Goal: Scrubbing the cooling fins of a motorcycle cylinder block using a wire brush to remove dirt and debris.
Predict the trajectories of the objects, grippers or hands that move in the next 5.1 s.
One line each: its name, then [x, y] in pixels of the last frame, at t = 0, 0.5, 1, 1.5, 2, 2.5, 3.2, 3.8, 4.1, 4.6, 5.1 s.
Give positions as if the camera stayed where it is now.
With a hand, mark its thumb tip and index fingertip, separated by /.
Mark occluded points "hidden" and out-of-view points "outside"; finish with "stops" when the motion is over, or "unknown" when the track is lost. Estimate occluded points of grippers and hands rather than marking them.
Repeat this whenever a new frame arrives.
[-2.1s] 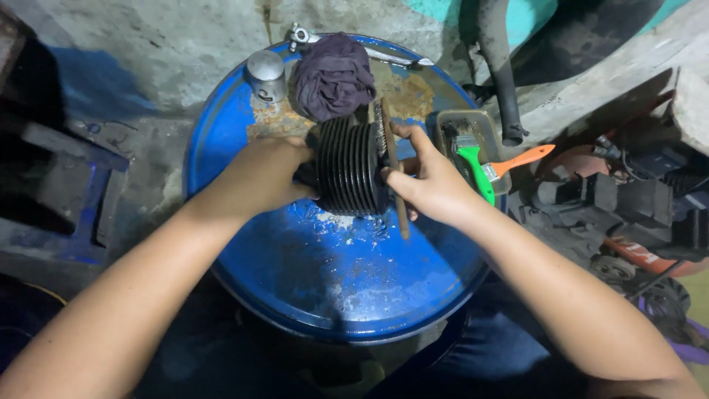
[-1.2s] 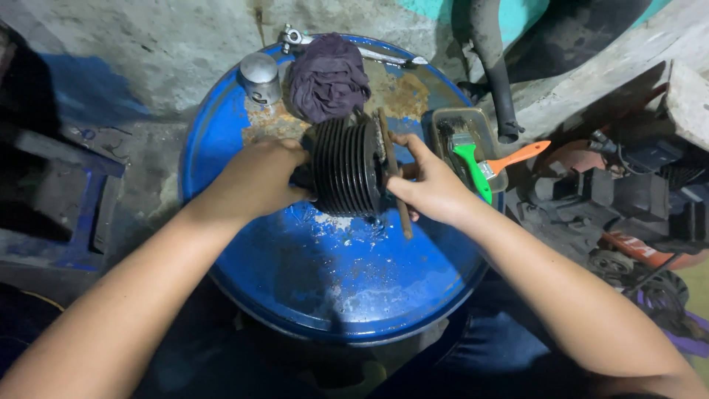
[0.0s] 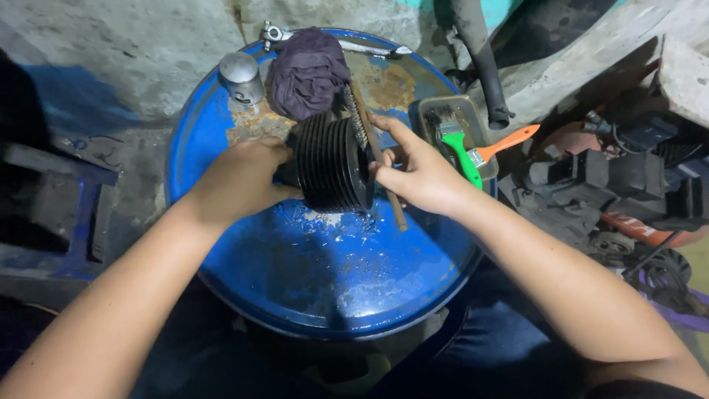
wooden-handled wire brush: [376, 153] [374, 148] [375, 152] [372, 148] [374, 151] [376, 152] [382, 170] [376, 158] [385, 176] [384, 176] [385, 169]
right hand: [378, 165]/[368, 122] [376, 161]/[369, 119] [375, 165]/[366, 122] [369, 163]/[366, 118] [374, 167]/[369, 120] [372, 170]/[367, 119] [377, 187]/[375, 145] [372, 177]/[371, 126] [381, 196]/[380, 153] [376, 197]/[377, 152] [380, 187]/[379, 141]

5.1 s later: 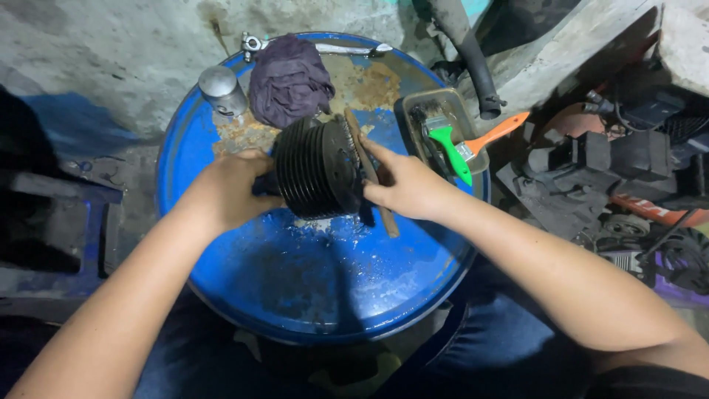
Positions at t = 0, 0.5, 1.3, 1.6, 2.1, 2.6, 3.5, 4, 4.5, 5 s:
wooden-handled wire brush: [369, 171] [371, 175] [357, 159] [356, 159] [358, 163] [352, 163] [376, 186] [370, 181] [353, 217] [352, 204]
right hand: [364, 190]/[361, 143] [364, 192]/[361, 146] [355, 184]/[351, 131] [353, 185]/[348, 130] [355, 188]/[352, 134] [350, 194]/[345, 138] [371, 200]/[368, 160] [363, 200]/[363, 153] [345, 247]/[339, 178] [342, 229]/[347, 160]

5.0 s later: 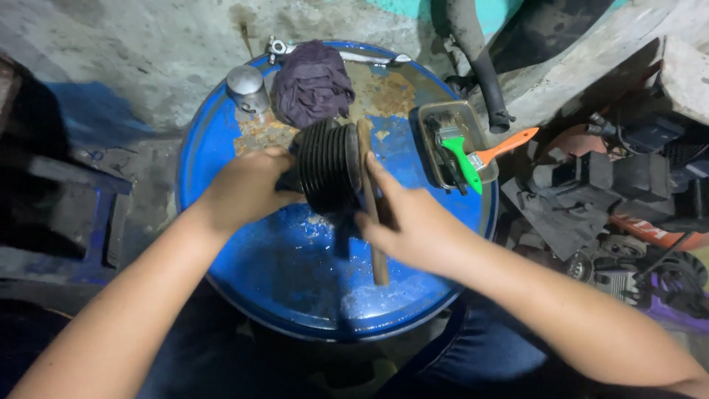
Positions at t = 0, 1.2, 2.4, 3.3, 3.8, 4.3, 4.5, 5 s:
wooden-handled wire brush: [371, 202] [370, 182] [367, 207] [374, 183] [392, 197] [410, 231] [409, 239] [401, 226]
right hand: [361, 225]/[368, 160] [361, 202]/[367, 142] [353, 233]/[360, 162] [363, 190]/[369, 142] [392, 203]/[386, 173] [404, 244]/[401, 206] [404, 254]/[400, 208] [396, 248]/[394, 200]

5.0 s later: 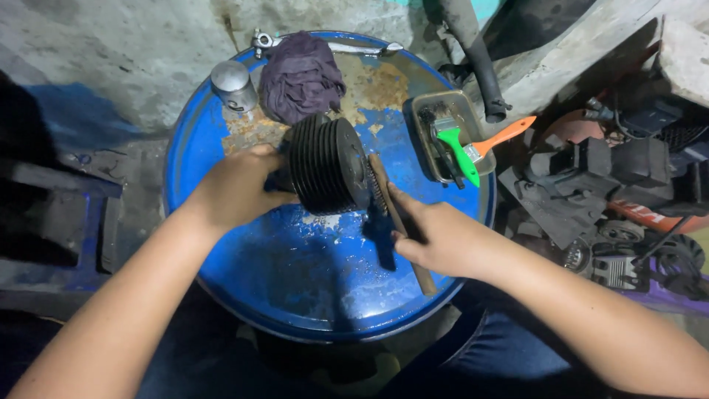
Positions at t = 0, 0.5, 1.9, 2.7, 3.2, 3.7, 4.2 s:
wooden-handled wire brush: [399, 224] [398, 214] [384, 234] [384, 203] [408, 176] [420, 177] [398, 153]
right hand: [394, 247]/[390, 197] [394, 239]/[388, 186] [373, 254]/[383, 202] [374, 225]/[382, 174] [415, 207]/[407, 165] [454, 196]/[435, 160] [422, 163]/[411, 144]

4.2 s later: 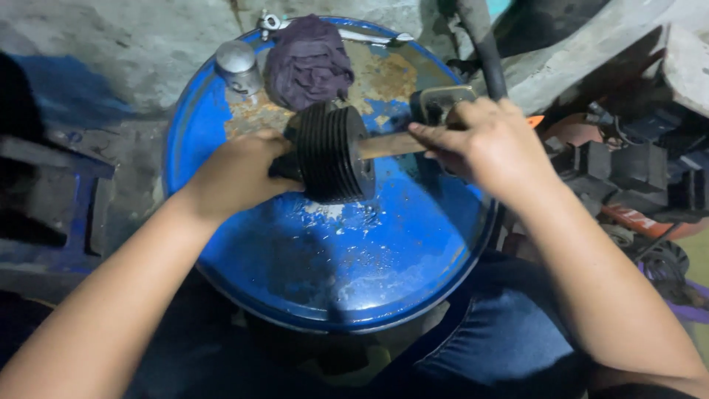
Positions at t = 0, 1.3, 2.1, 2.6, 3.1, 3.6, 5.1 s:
wooden-handled wire brush: [408, 143] [397, 151] [406, 148] [403, 133] [399, 137] [401, 145] [417, 175]
right hand: [431, 154]/[421, 134] [398, 160]/[389, 147] [415, 157]/[411, 149] [424, 136]/[402, 114] [416, 129]/[401, 130] [433, 152]/[414, 140] [430, 190]/[419, 176]

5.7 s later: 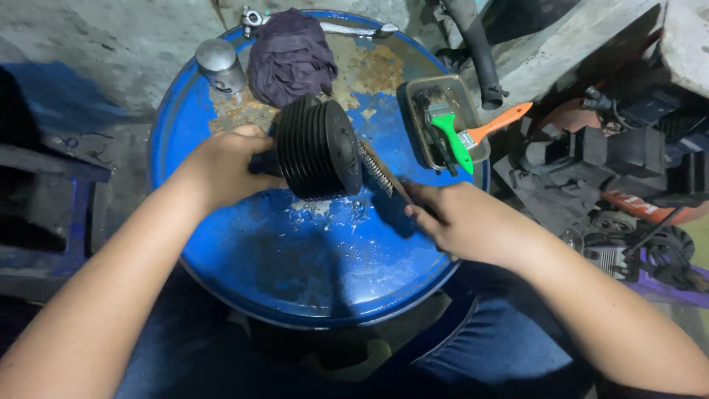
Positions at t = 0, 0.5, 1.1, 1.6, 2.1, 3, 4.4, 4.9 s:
wooden-handled wire brush: [401, 194] [377, 189] [374, 198] [374, 198] [377, 204] [380, 192] [370, 151] [362, 134]
right hand: [409, 207]/[398, 190] [370, 225]/[377, 189] [366, 234]/[379, 192] [368, 236]/[382, 199] [375, 233]/[387, 201] [385, 241]/[394, 193] [375, 208]/[382, 152] [376, 188]/[376, 134]

